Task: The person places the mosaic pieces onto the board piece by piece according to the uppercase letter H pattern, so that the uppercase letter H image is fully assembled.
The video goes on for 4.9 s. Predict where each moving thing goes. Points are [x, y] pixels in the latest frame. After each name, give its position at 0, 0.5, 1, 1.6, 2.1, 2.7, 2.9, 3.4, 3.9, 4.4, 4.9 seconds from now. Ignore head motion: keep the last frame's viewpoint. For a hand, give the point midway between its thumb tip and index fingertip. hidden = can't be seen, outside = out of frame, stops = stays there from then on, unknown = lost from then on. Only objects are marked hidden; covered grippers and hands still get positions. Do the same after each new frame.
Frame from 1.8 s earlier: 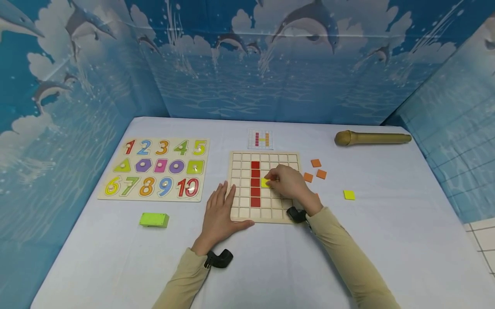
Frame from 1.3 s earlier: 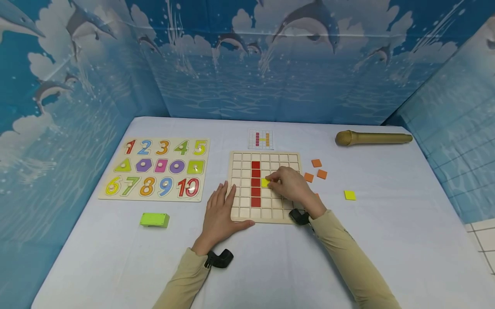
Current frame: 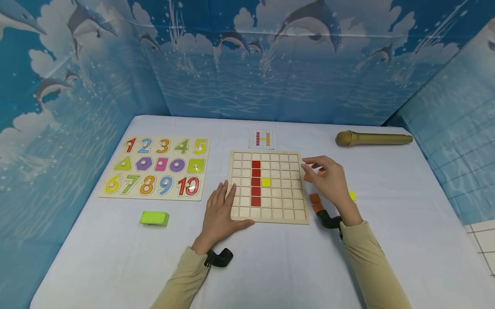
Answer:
yellow square tile: [353, 196] [353, 196] [353, 196] [349, 196] [345, 198] [306, 179] [292, 179] [277, 181] stops
right hand: [311, 164] [346, 166] [355, 183] [356, 199] [353, 200] [317, 181] [302, 179] [286, 181] [285, 182] [286, 183] [287, 179]

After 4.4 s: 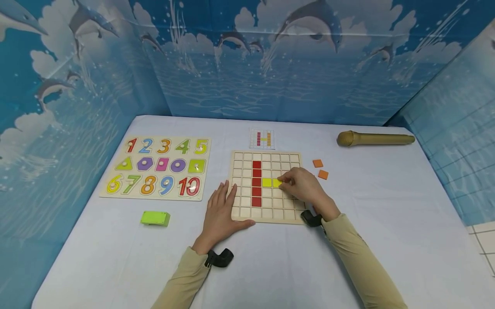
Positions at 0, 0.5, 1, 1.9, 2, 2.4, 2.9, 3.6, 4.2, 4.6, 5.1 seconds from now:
orange square tile: [318, 163] [318, 163] [318, 163] [317, 162] [317, 162] [318, 162] [318, 163] [316, 160] [291, 163] [286, 165] [285, 166]
right hand: [287, 183] [288, 179] [309, 157] [324, 158] [324, 159] [325, 162] [325, 163] [321, 161] [298, 162] [295, 163] [295, 165]

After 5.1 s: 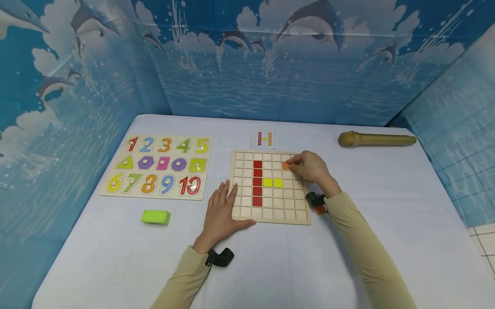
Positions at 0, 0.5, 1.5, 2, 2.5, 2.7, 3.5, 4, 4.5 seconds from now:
orange square tile: [324, 175] [324, 175] [324, 175] [323, 174] [324, 173] [324, 173] [324, 176] [309, 168] [292, 171]
right hand: [296, 165] [295, 165] [331, 164] [333, 171] [332, 175] [333, 176] [333, 177] [317, 170] [300, 171]

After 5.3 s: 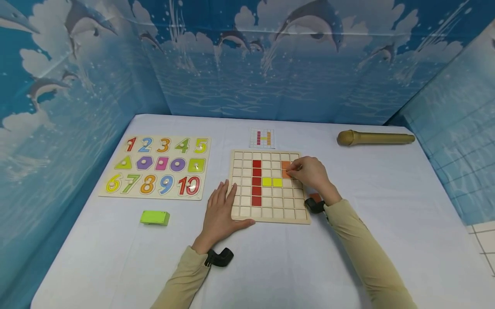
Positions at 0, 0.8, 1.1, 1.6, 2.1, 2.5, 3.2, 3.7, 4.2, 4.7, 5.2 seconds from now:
orange square tile: [309, 177] [309, 177] [309, 177] [310, 176] [310, 176] [310, 177] [312, 180] [299, 179] [290, 182] stops
right hand: [296, 172] [304, 169] [316, 165] [320, 171] [319, 175] [320, 178] [321, 180] [307, 181] [297, 181] stops

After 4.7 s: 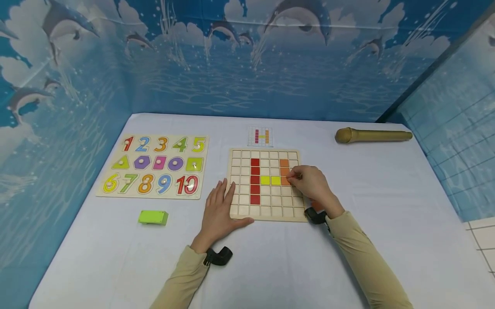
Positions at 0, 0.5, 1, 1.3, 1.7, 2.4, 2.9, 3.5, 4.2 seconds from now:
orange square tile: [314, 195] [314, 195] [314, 195] [314, 195] [314, 195] [316, 194] [316, 195] [318, 195] [298, 187]
right hand: [296, 179] [297, 181] [301, 182] [313, 179] [324, 182] [323, 195] [324, 196] [324, 195] [304, 189]

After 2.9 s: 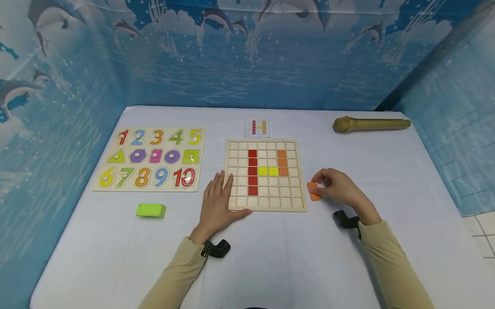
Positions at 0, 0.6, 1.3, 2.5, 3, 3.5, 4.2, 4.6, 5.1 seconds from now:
orange square tile: [312, 186] [314, 187] [295, 179] [283, 183] stops
right hand: [321, 187] [321, 187] [301, 181] [293, 182] [293, 181] [308, 176] [319, 182] [320, 192] [320, 198]

